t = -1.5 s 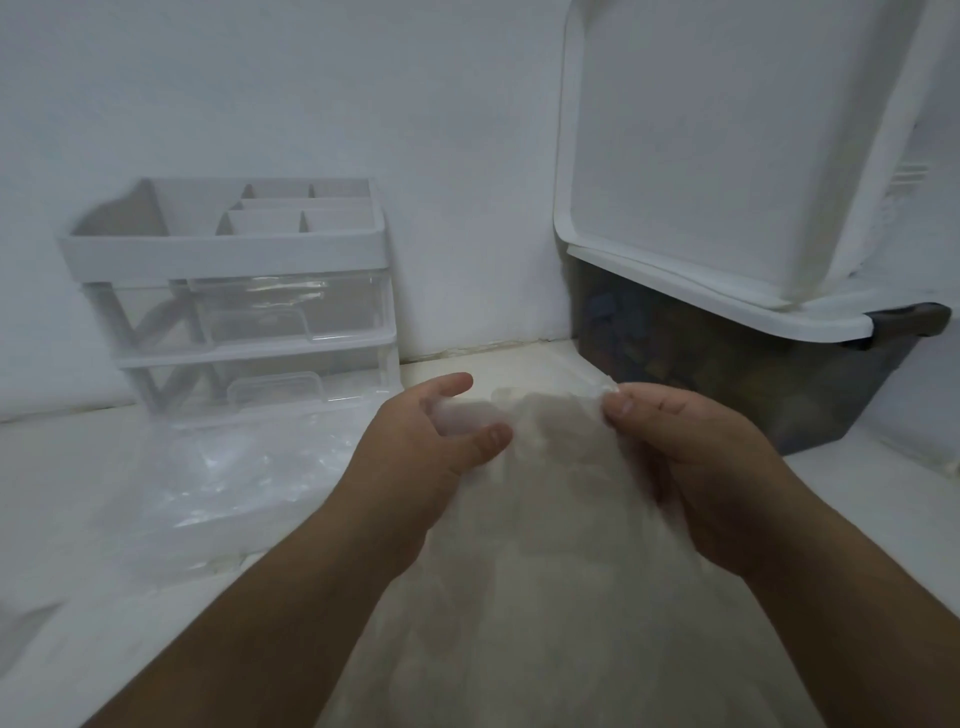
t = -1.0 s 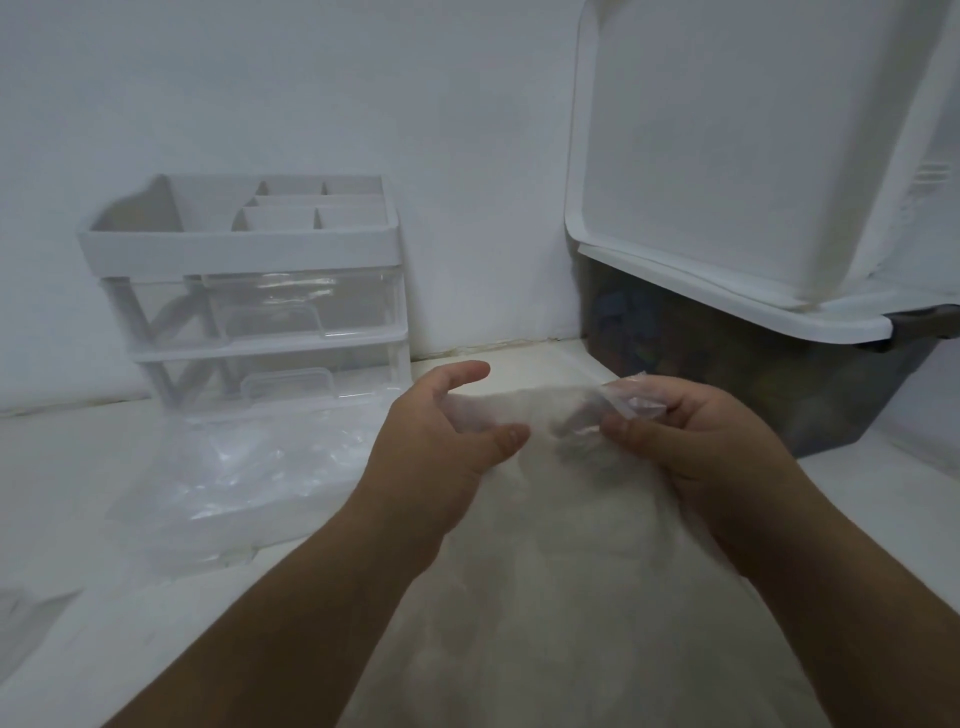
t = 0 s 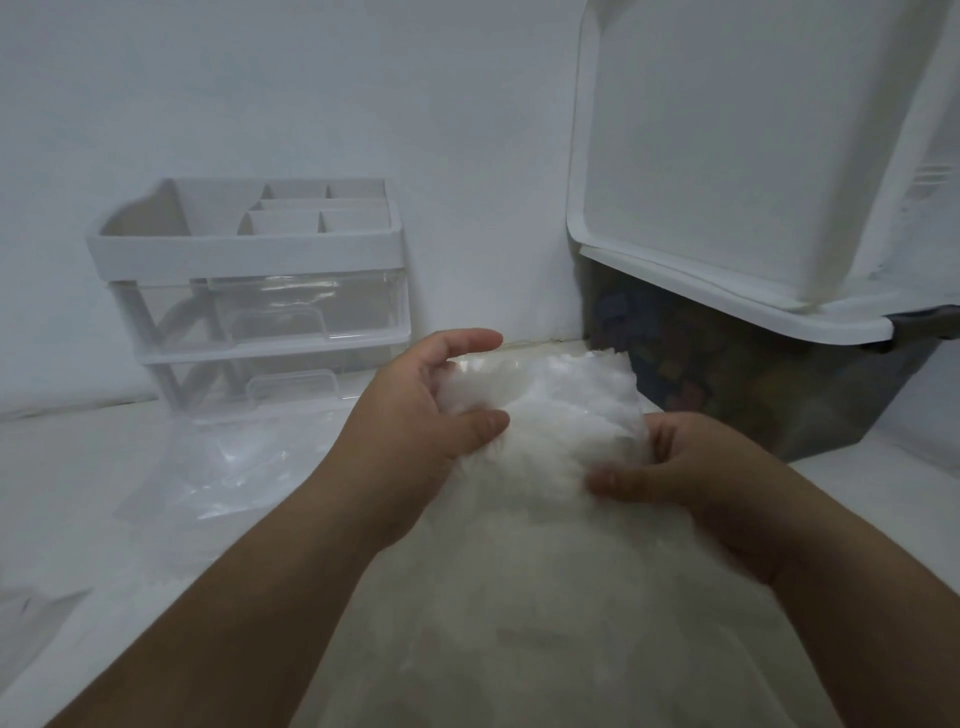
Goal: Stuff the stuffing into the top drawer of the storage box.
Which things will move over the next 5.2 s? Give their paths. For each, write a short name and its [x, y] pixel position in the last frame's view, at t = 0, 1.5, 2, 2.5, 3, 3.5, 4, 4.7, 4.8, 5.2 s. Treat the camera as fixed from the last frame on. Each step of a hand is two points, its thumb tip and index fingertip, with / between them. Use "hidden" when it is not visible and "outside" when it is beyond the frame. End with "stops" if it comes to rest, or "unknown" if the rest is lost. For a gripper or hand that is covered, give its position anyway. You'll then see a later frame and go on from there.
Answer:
clear plastic bag stuffing: [540, 473] [416, 386] [428, 381] [449, 379] [404, 429] [300, 367] [254, 439] [284, 467] [287, 472] [303, 464]
left hand: [511, 422]/[506, 339] [379, 333]/[379, 345] [417, 423]/[413, 391] [404, 378]/[361, 305] [405, 401]/[384, 426] [226, 351]/[225, 373] [207, 439]/[197, 457] [258, 473]/[301, 434] [271, 476]/[322, 425] [272, 478]/[328, 423]
right hand: [583, 498]/[576, 474] [454, 406]/[479, 403] [504, 420]/[479, 396] [507, 359]/[509, 380] [436, 424]/[439, 415] [371, 295]/[338, 261] [314, 439]/[306, 438] [310, 478]/[302, 463] [307, 478]/[301, 469] [333, 453]/[305, 430]

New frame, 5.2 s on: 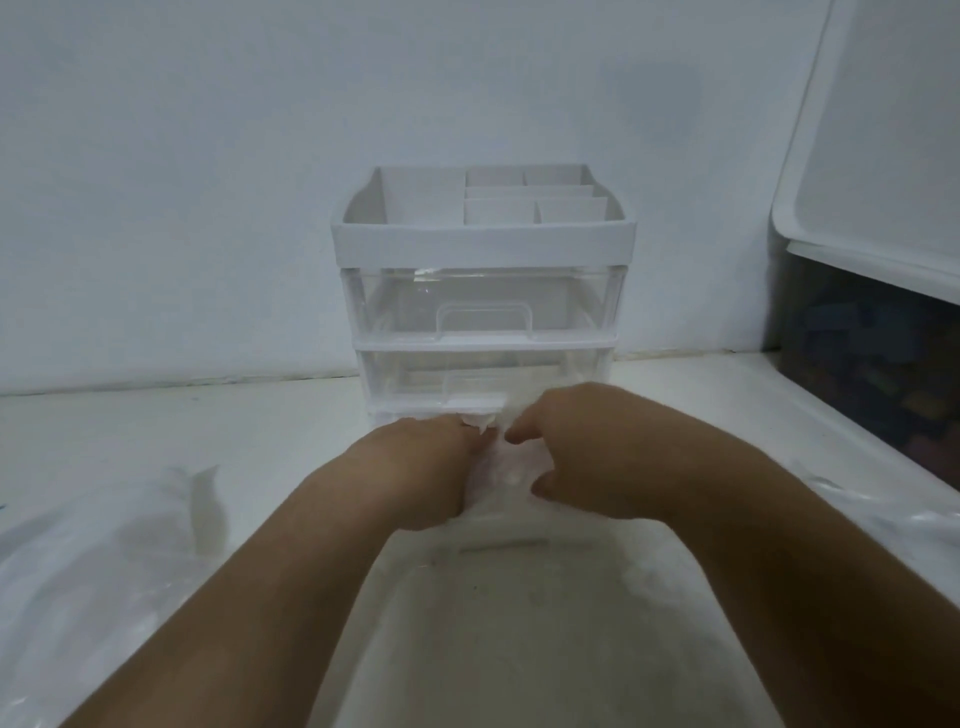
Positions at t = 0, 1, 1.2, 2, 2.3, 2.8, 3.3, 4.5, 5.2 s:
clear plastic bag stuffing: [499, 468] [504, 463] [495, 467] [526, 473] [532, 470] [532, 475] [585, 498] stops
clear plastic bag stuffing: hidden hidden hidden hidden hidden hidden [822, 592] [835, 585] [886, 560]
left hand: [461, 477]/[509, 424] [411, 478]/[457, 448] [435, 467]/[456, 457] [491, 490]/[537, 438] [486, 485]/[532, 435] [495, 453]/[527, 420] [774, 503]/[805, 485] [786, 502]/[782, 489] [845, 432]/[799, 490]
right hand: [534, 463]/[498, 432] [558, 415]/[539, 406] [545, 541]/[532, 497] [591, 519]/[546, 462] [599, 545]/[548, 467] [604, 513]/[557, 425] [893, 487]/[888, 504] [903, 542]/[884, 437] outside/[950, 485]

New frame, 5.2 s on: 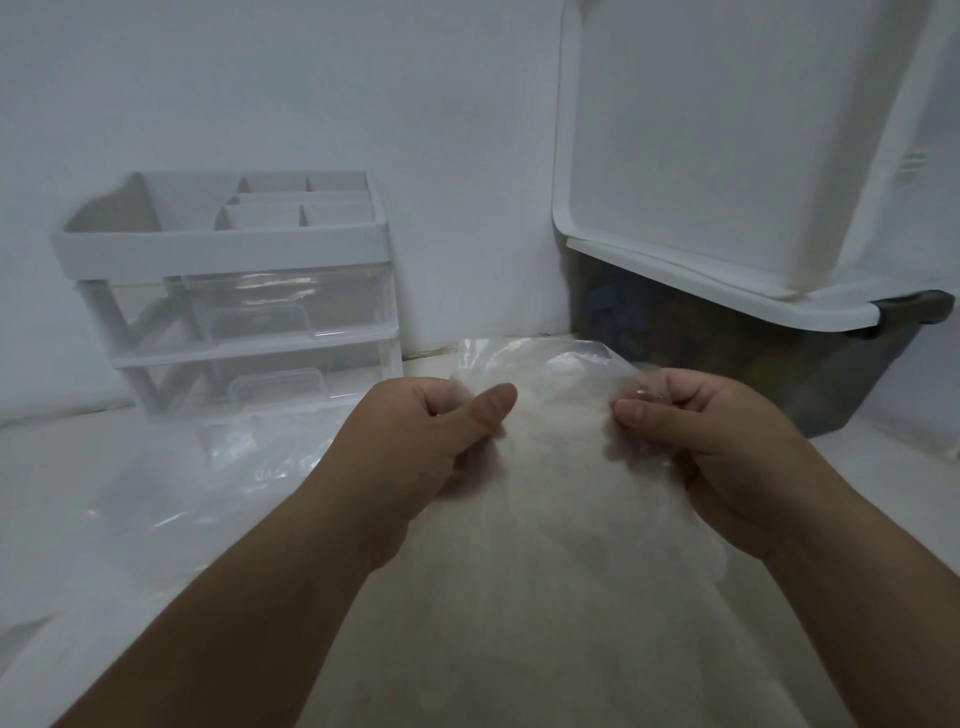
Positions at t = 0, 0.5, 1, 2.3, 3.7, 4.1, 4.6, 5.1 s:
clear plastic bag stuffing: [562, 480] [551, 482] [552, 488] [551, 495] [541, 458] [548, 490] [421, 504] [490, 550]
left hand: [518, 385]/[501, 438] [449, 343]/[486, 385] [513, 408]/[499, 404] [523, 394]/[497, 410] [470, 368]/[486, 400] [526, 414]/[525, 452] [422, 410]/[433, 441] [515, 471]/[510, 484]
right hand: [620, 415]/[611, 416] [631, 394]/[619, 415] [643, 381]/[640, 402] [609, 392]/[591, 411] [649, 441]/[599, 459] [606, 421]/[592, 425] [585, 508]/[598, 471] [594, 446]/[601, 448]

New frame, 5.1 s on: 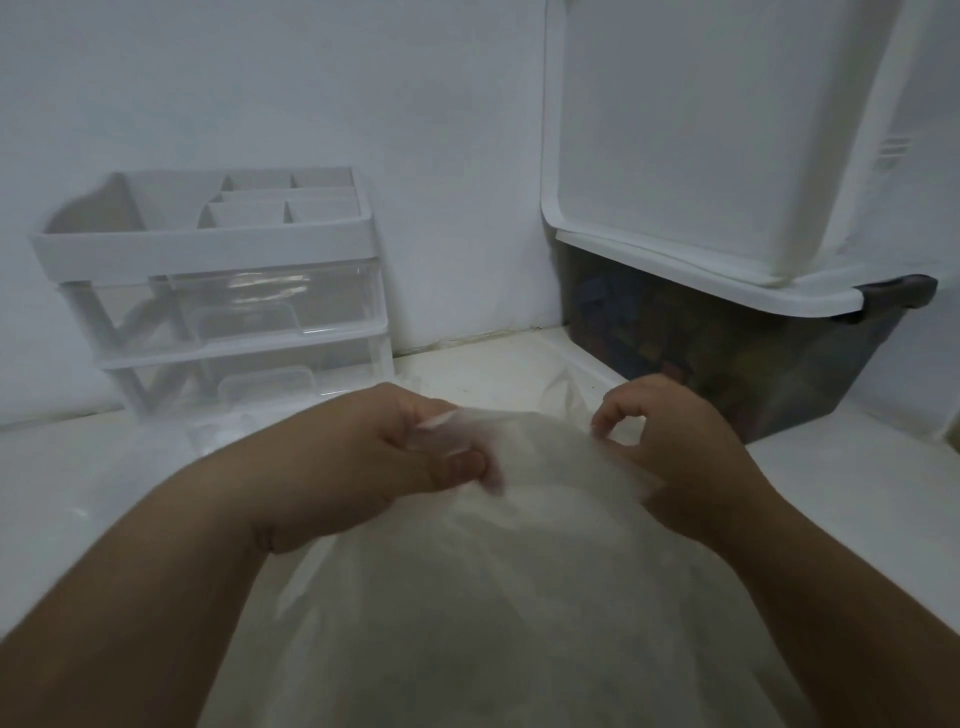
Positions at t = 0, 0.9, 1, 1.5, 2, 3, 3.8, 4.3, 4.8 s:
clear plastic bag stuffing: [480, 540] [552, 494] [553, 494] [558, 491] [551, 486] [537, 453] [498, 435] [513, 444] [420, 415]
left hand: [504, 461]/[500, 475] [521, 427]/[539, 438] [531, 433]/[539, 447] [520, 426]/[539, 445] [488, 381]/[497, 403] [498, 373]/[511, 395] [409, 334]/[422, 342] [414, 340]/[428, 363] [367, 308]/[380, 328]
right hand: [584, 437]/[591, 438] [599, 386]/[580, 393] [597, 383]/[579, 392] [606, 424]/[582, 380] [616, 382]/[592, 402] [614, 433]/[554, 415] [555, 396]/[491, 414] [593, 439]/[553, 418] [623, 376]/[618, 399]

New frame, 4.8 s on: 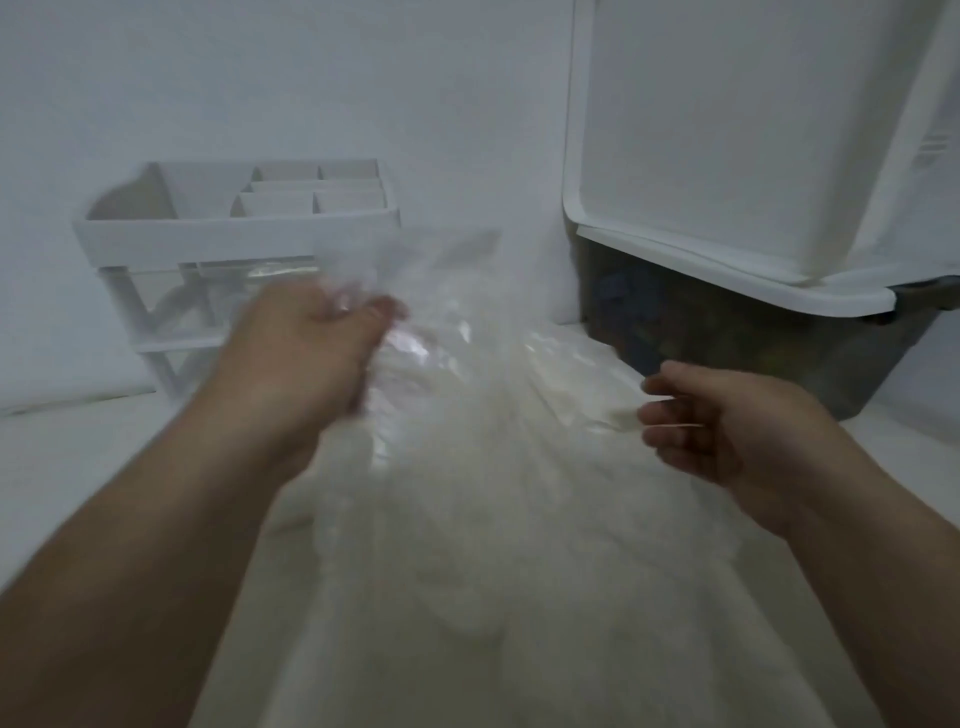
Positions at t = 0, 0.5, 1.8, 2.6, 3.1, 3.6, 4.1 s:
clear plastic bag stuffing: [442, 405] [407, 414] [461, 521] [602, 462] [610, 461] [603, 458] [592, 461]
left hand: [393, 299]/[406, 318] [359, 337]/[350, 350] [493, 454]/[490, 474] [549, 395]/[569, 404] [538, 393]/[570, 405] [575, 404]/[564, 413] [540, 414]/[545, 424]
right hand: [645, 372]/[639, 395] [640, 438]/[679, 442] [656, 374]/[665, 376] [677, 351]/[673, 350] [647, 377]/[637, 349] [634, 391]/[618, 369] [621, 398]/[612, 362]

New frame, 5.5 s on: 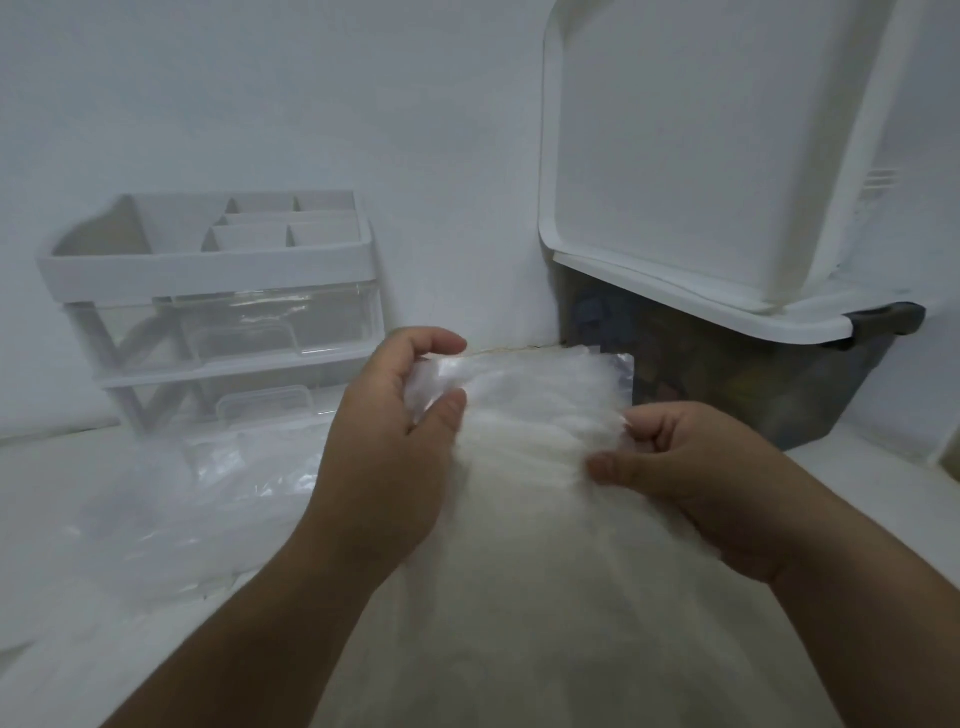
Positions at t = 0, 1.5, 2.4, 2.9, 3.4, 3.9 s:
clear plastic bag stuffing: [525, 488] [464, 441] [444, 445] [447, 444] [459, 450] [450, 440]
left hand: [458, 386]/[473, 349] [412, 432]/[423, 384] [410, 400]/[413, 359] [416, 416]/[417, 392] [435, 415]/[441, 391] [415, 344]/[423, 389]
right hand: [578, 473]/[572, 470] [672, 365]/[540, 399] [445, 365]/[446, 358] [455, 430]/[458, 391] [461, 356]/[465, 375] [458, 408]/[468, 402]

